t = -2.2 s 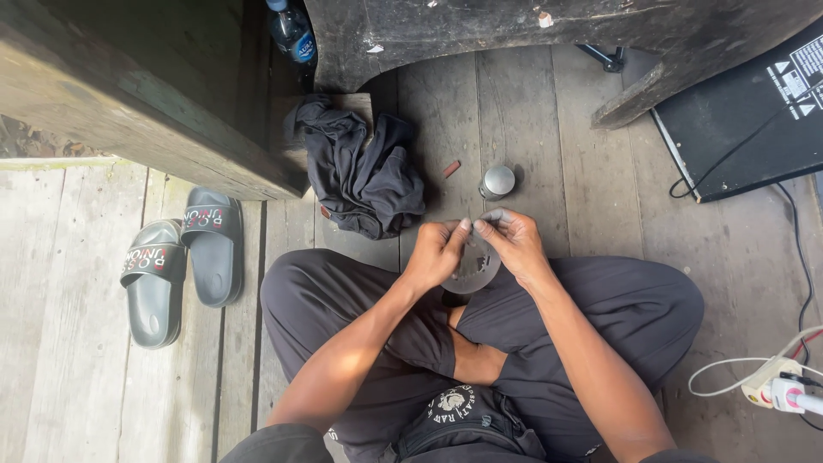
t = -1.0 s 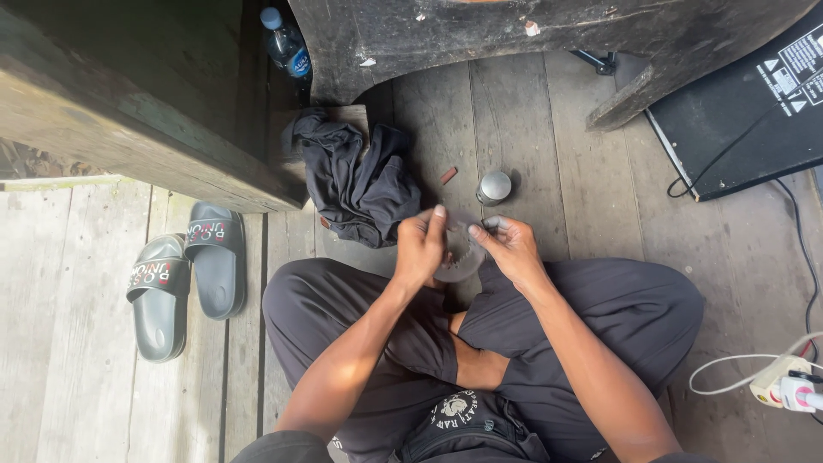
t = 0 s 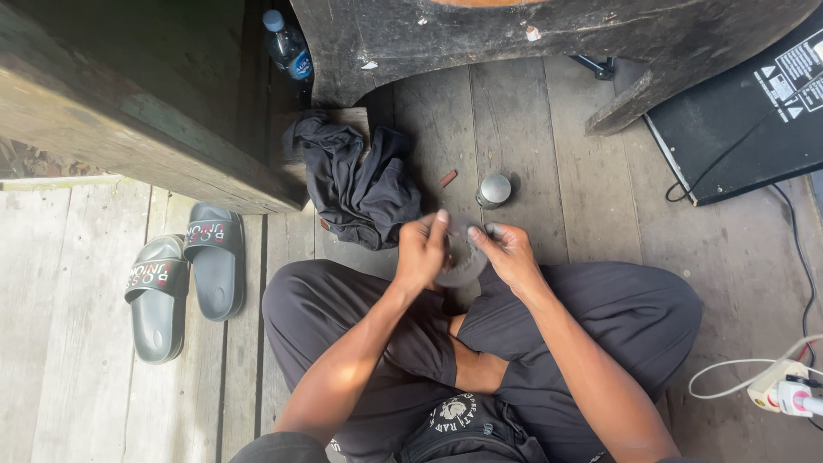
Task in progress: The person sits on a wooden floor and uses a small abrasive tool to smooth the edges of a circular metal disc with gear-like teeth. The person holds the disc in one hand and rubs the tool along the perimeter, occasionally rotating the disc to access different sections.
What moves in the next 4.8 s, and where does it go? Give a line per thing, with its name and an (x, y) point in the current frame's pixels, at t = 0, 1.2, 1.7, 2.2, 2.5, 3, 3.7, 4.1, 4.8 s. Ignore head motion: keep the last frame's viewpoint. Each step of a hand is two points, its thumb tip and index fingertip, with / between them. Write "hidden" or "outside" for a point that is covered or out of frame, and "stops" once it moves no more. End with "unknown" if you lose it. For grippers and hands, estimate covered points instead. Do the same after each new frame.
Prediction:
round metal disc with toothed hole: (458, 253) (446, 235) stops
left hand: (442, 213)/(455, 240) (417, 209)/(440, 224) (404, 209)/(431, 219) (412, 208)/(439, 220) stops
right hand: (471, 229)/(479, 250) (473, 225)/(476, 239) (453, 243)/(457, 248) (463, 226)/(468, 236) (461, 235)/(467, 252) (460, 237)/(472, 257) (465, 228)/(470, 243) (463, 228)/(468, 242) (465, 221)/(471, 238)

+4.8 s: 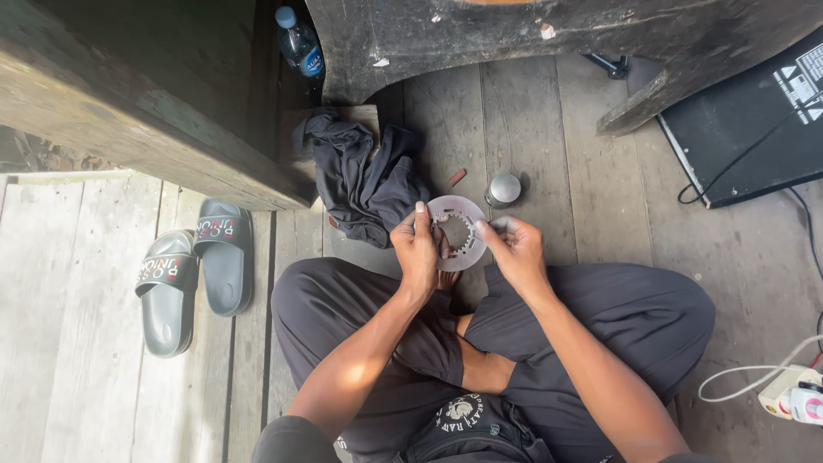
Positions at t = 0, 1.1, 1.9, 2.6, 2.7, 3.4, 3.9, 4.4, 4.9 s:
round metal disc with toothed hole: (453, 233) (454, 231) (455, 232) (455, 235) (456, 234) (453, 229) (473, 254) (467, 248) (476, 260)
small gray abrasive piece: (495, 228) (500, 228) (483, 252) (483, 252) (484, 249) (492, 239) (504, 224) stops
left hand: (422, 206)/(448, 218) (423, 204)/(449, 217) (423, 205)/(448, 219) (423, 210)/(447, 223) (424, 209)/(449, 223) (422, 201)/(443, 217) (456, 217)/(472, 239) (455, 213)/(464, 247) (465, 225)/(471, 255)
right hand: (474, 221)/(480, 238) (479, 224)/(483, 239) (453, 246)/(464, 259) (454, 254)/(461, 251) (457, 246)/(463, 248) (473, 235)/(483, 252) (491, 216)/(497, 243) (488, 226)/(496, 253) (493, 220)/(501, 248)

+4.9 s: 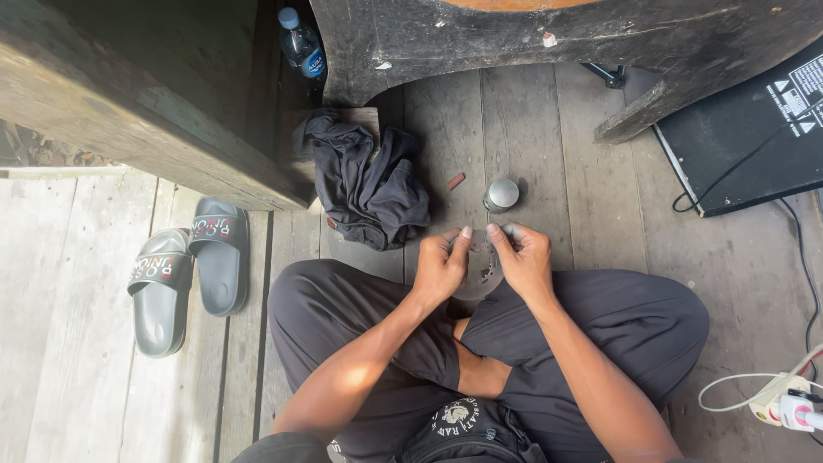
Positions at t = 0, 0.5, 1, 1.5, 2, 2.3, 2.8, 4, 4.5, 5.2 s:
round metal disc with toothed hole: (475, 265) (466, 255) (474, 267) (461, 251) (462, 253) (457, 242) (447, 235) stops
small gray abrasive piece: (505, 233) (499, 240) (504, 232) (499, 238) (498, 235) (497, 234) (484, 250) (493, 239) (479, 256) (485, 248)
left hand: (464, 229)/(470, 259) (449, 218)/(461, 248) (470, 229)/(473, 263) (445, 211)/(461, 244) (446, 214)/(460, 245) (436, 210)/(457, 233) (418, 207)/(443, 224) stops
right hand: (492, 225)/(499, 253) (483, 233)/(496, 260) (491, 225)/(499, 251) (483, 233)/(492, 258) (484, 227)/(491, 252) (480, 227)/(487, 249) (458, 244)/(469, 263) (476, 231)/(496, 259) (461, 252)/(481, 278) (465, 242)/(485, 271)

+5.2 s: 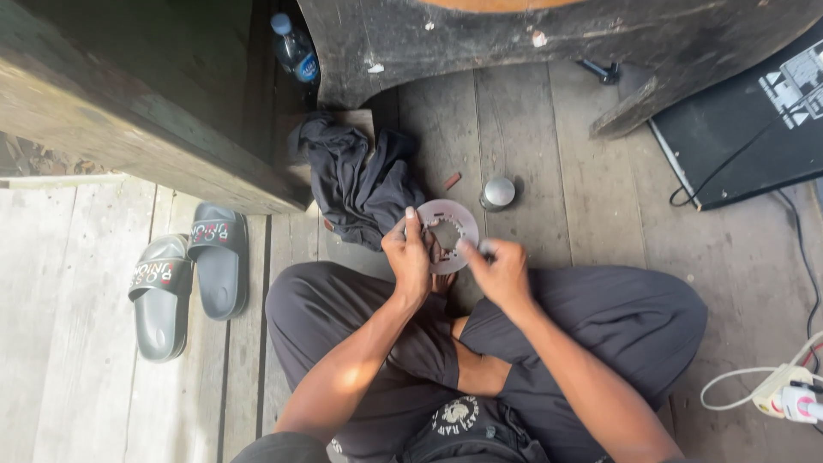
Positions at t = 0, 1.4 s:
right hand: (462, 243)/(483, 271) (467, 236)/(499, 264)

